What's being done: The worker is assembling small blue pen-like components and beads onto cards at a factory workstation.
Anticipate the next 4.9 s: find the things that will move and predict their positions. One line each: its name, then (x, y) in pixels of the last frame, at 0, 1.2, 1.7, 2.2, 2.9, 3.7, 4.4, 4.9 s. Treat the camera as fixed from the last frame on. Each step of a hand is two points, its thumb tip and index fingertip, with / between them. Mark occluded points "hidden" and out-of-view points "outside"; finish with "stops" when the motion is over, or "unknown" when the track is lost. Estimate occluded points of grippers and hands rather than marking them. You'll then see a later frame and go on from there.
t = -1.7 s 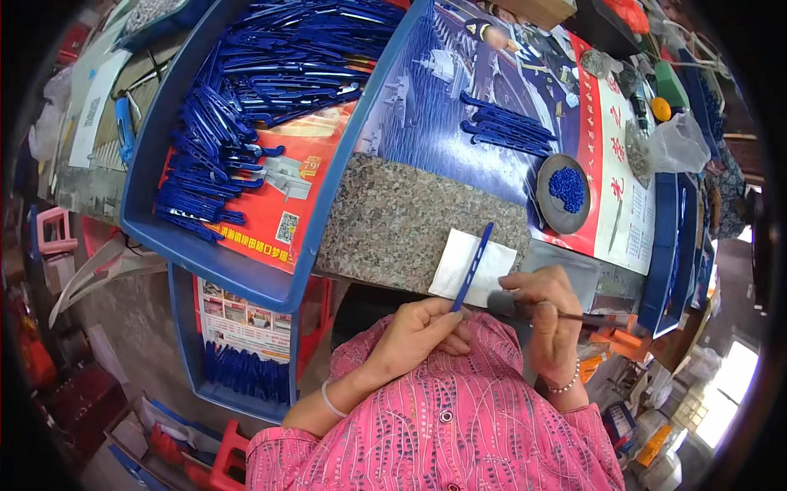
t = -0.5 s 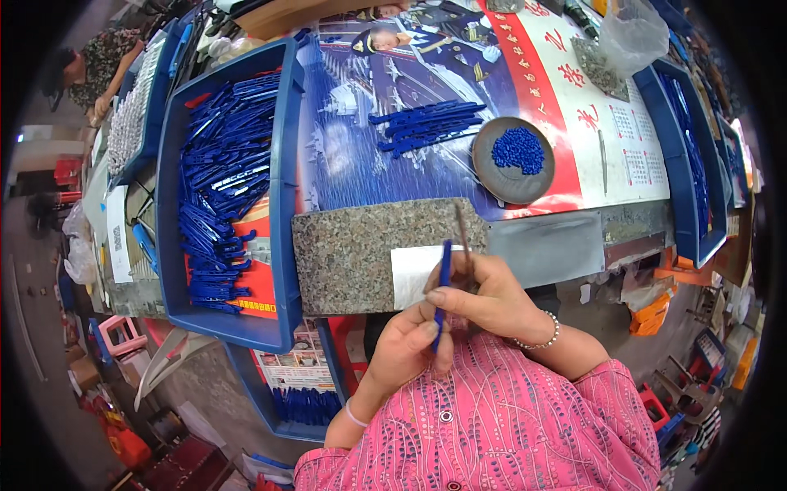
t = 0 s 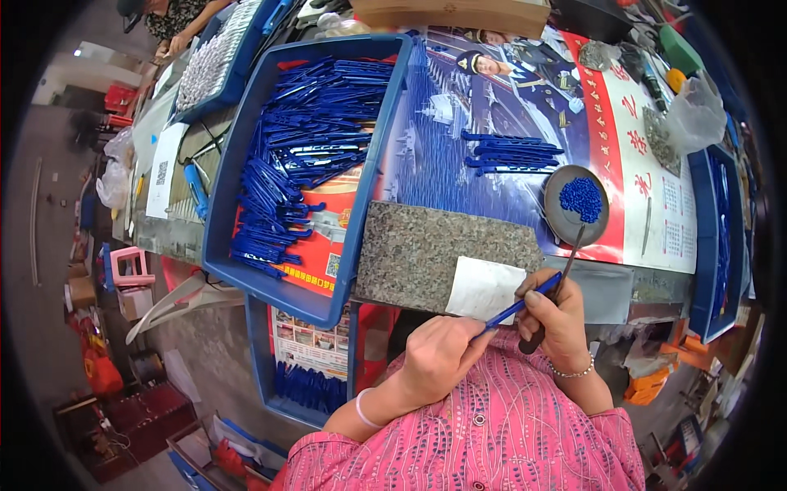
blue plastic pen-like strip: (516, 307) (525, 300) (509, 292) (458, 340) hidden hidden hidden hidden
slim metal hand tool: (556, 291) (578, 284) (562, 266) (500, 307) (450, 333) (485, 352) (427, 377) (426, 377)
left hand: (488, 333)/(479, 327) (482, 327)/(473, 327) (468, 311)/(484, 329) (432, 356)/(445, 354) (286, 392)/(282, 390) outside (291, 371)/(285, 373) (282, 384)/(281, 381)
right hand: (529, 295)/(526, 290) (548, 285)/(540, 279) (521, 283)/(518, 277) (461, 340)/(458, 321) (426, 351)/(422, 342) (460, 367)/(454, 359) (423, 387)/(414, 375) (426, 388)/(416, 373)

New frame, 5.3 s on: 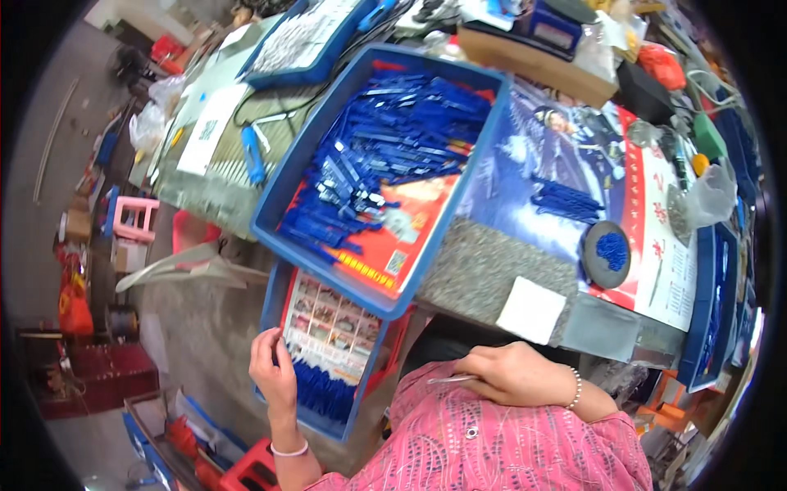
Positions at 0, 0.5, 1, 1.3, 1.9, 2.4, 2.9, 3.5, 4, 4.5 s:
blue plastic pen-like strip: hidden hidden (521, 166) (537, 165) (589, 319) (554, 325) (535, 300) (541, 301) (552, 298) hidden
slim metal hand tool: (465, 378) (546, 369) (563, 355) (551, 355) (604, 296) (600, 309) (615, 262) (615, 255) (642, 279) (621, 292)
left hand: (281, 342)/(279, 334) (545, 184)/(548, 175) (510, 179)/(507, 170) (515, 180)/(514, 171) (549, 357)/(564, 335) (530, 344)/(533, 343) (527, 334)/(534, 320) (527, 335)/(534, 321) (541, 331)/(547, 319) unknown
right hand: (471, 388)/(468, 373) (539, 384)/(536, 364) (558, 366)/(557, 351) (543, 368)/(541, 352) (606, 307)/(596, 288) (578, 312)/(574, 305) (616, 273)/(619, 268) (618, 271)/(621, 267) (619, 300)/(622, 295) (616, 302)/(608, 299)

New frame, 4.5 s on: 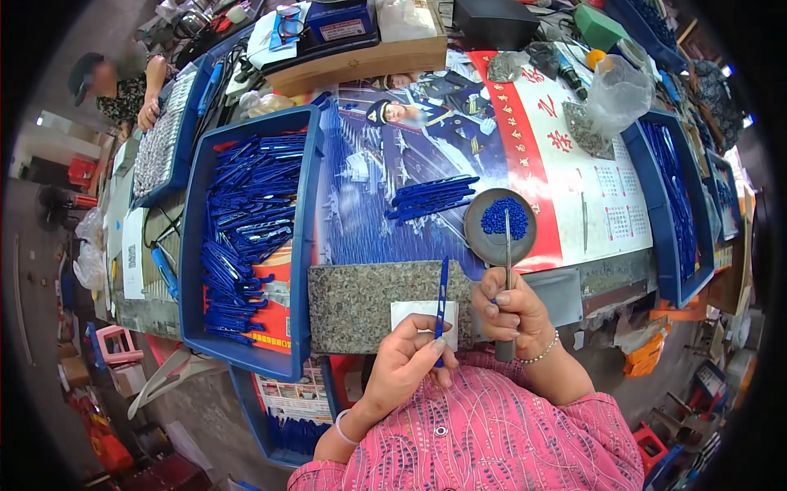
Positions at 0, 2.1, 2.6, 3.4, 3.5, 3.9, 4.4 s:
slim metal hand tool: (508, 280) (463, 329) (453, 338) (444, 345) (448, 337) (458, 340) (459, 331)
right hand: (504, 295)/(493, 294) (441, 343)/(448, 327) (442, 350)/(448, 344) (436, 356)/(443, 352) (438, 357)/(443, 352) (439, 359)/(443, 351) (434, 354)/(438, 351)

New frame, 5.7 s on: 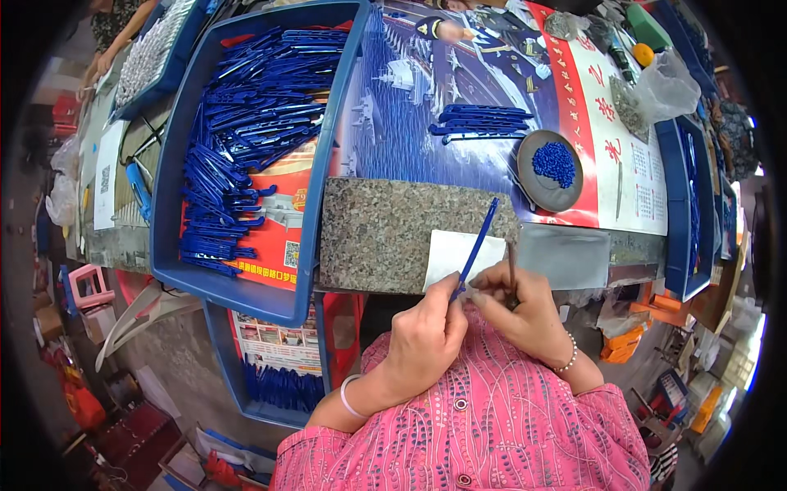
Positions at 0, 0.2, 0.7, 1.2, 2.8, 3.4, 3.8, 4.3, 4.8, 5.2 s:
blue plastic pen-like strip: (475, 249) (481, 250) (480, 254) (493, 260) (487, 275) (468, 256) (470, 260) (467, 260) (470, 280) (476, 287)
slim metal hand tool: (512, 280) (505, 294) (501, 278) (518, 280) (524, 261) (526, 302) (506, 333) (539, 302) (519, 256) (517, 255)
left hand: (456, 302)/(455, 277) (460, 305)/(457, 277) (457, 310)/(460, 280) (461, 313)/(463, 281) (461, 318)/(477, 328) (461, 304)/(476, 308) (461, 304)/(476, 310) (460, 305)/(475, 309) (451, 333)/(464, 351) (450, 319)/(472, 335)
right hand: (480, 297)/(483, 283) (475, 303)/(481, 293) (472, 294)/(473, 302) (488, 292)/(483, 294) (493, 275)/(491, 268) (503, 296)/(498, 277) (488, 314)/(477, 299) (510, 293)/(500, 289) (493, 264)/(490, 230) (482, 268)/(481, 260)

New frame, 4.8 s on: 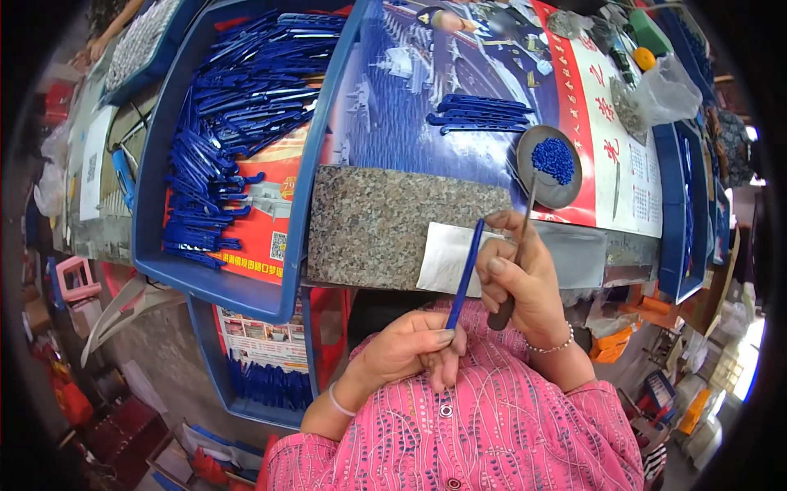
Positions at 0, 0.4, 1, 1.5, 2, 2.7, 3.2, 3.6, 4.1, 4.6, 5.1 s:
slim metal hand tool: (518, 253) (516, 251) (495, 264) (486, 279) (486, 282) (480, 282) (479, 280) (488, 276) (460, 276) (476, 283) (462, 285)
left hand: (445, 332)/(458, 350) (445, 317)/(467, 334) (445, 304)/(464, 303) (446, 304)/(470, 297) (449, 308)/(472, 297) (449, 309)/(467, 302) (445, 306)/(461, 302) (436, 302)/(464, 294) (437, 305)/(449, 302) (443, 302)/(455, 293) (438, 306)/(446, 307)
right hand: (492, 260)/(488, 225) (480, 264)/(479, 255) (471, 289)/(463, 269) (470, 318)/(461, 299) (469, 321)/(461, 302) (466, 322)/(463, 308) (460, 317)/(454, 304) (466, 313)/(457, 303) (454, 321)/(450, 311) (473, 319)/(461, 302) (459, 321)/(449, 300)

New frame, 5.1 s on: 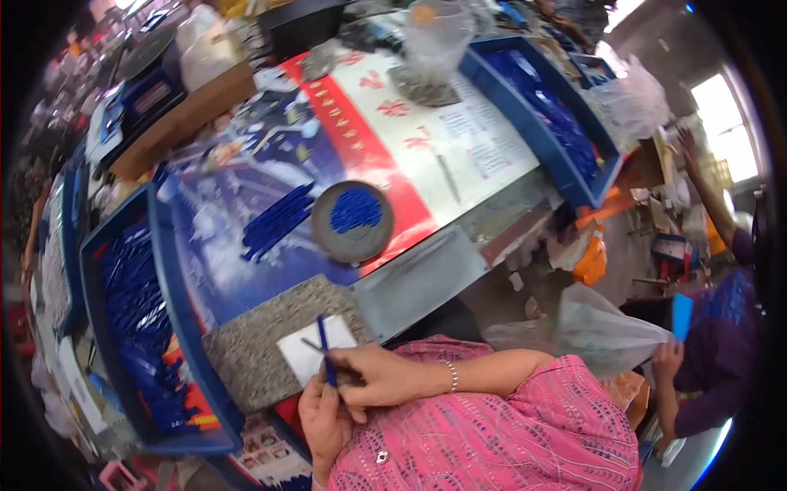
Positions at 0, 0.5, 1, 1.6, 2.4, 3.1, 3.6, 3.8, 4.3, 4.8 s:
blue plastic pen-like strip: (326, 354) (337, 345) (340, 346) (343, 345) (339, 353) (358, 341) (360, 335) (348, 332) stops
slim metal hand tool: (336, 362) (355, 338) (359, 338) (352, 344) (351, 328) (377, 319) (375, 321) (361, 298) (365, 365) (363, 359)
left hand: (330, 385)/(339, 381) (328, 376)/(348, 377) (327, 376)/(348, 374) (332, 376)/(347, 384) (328, 381)/(354, 383) (361, 389)/(360, 370) (350, 373)/(362, 374) (357, 374)/(376, 375) (361, 368)/(378, 365) (359, 367)/(378, 370)
right hand: (345, 391)/(335, 377) (347, 374)/(336, 366) (348, 378)/(337, 366) (348, 379)/(342, 370) (337, 354)/(330, 356) (352, 336)/(349, 332) (347, 341)/(348, 338) (350, 317)/(346, 319) (352, 377)/(348, 356) (339, 367)/(335, 359)

